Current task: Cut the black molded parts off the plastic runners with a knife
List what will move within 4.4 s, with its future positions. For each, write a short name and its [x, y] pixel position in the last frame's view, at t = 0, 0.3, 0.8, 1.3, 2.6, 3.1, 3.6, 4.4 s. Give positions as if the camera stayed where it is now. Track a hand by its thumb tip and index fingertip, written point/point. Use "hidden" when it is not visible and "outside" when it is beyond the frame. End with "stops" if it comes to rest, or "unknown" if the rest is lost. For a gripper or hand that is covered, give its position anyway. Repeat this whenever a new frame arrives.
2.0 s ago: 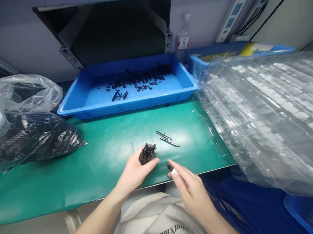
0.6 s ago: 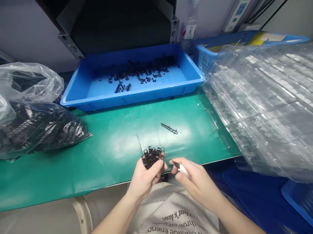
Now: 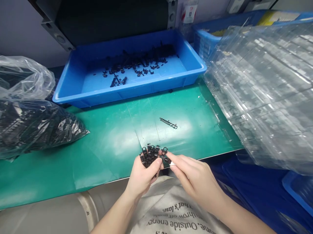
white utility knife: [172, 164] [172, 164] [171, 164] [169, 163] hidden [192, 159] [177, 158] [174, 162]
black molded strip: [169, 123] [169, 123] [169, 123] [169, 123] [169, 123] [173, 123] [169, 150] [167, 155]

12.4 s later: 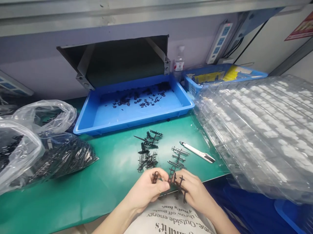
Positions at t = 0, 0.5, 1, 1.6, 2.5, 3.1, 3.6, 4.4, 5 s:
black plastic runner: [175, 183] [217, 185] [226, 176] [206, 189] [206, 193] [214, 188] [203, 187] [187, 185] [193, 183]
black plastic runner: [178, 159] [178, 159] [185, 167] [189, 195] [188, 183] [210, 185] [199, 184] [182, 183] [187, 179]
black plastic runner: [146, 161] [146, 161] [146, 161] [146, 161] [146, 161] [146, 161] [140, 170] [168, 181] [174, 178]
bunch of black molded parts: hidden [173, 172] [180, 176] [174, 178] [170, 174] [145, 175] [115, 169] [151, 176] [153, 175]
left hand: [171, 183]/[166, 182] [180, 177]/[177, 173] [182, 176]/[183, 176] [184, 183]/[179, 185] [179, 172]/[177, 180] [154, 174]/[151, 169] [131, 165]/[126, 169] [158, 172]/[157, 174] [159, 165]/[159, 168]
right hand: [183, 182]/[171, 187] [203, 179]/[197, 180] [213, 166]/[205, 163] [192, 187]/[188, 197] [190, 180]/[185, 183] [200, 181]/[199, 182] unknown

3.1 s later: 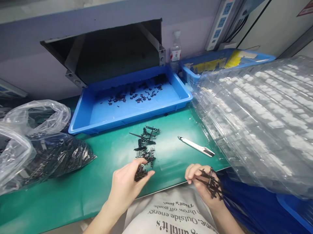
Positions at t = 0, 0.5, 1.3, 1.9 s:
black plastic runner: [211, 183] [199, 182] [183, 181] [190, 178]
black plastic runner: [208, 180] [196, 179] [180, 178] [185, 174]
black plastic runner: [144, 157] [132, 168] [163, 177] [169, 174]
bunch of black molded parts: [140, 172] [106, 168] [147, 172] [148, 172]
left hand: [150, 171]/[146, 165] [122, 164]/[118, 168] [153, 169]/[153, 171] [154, 162]/[155, 164]

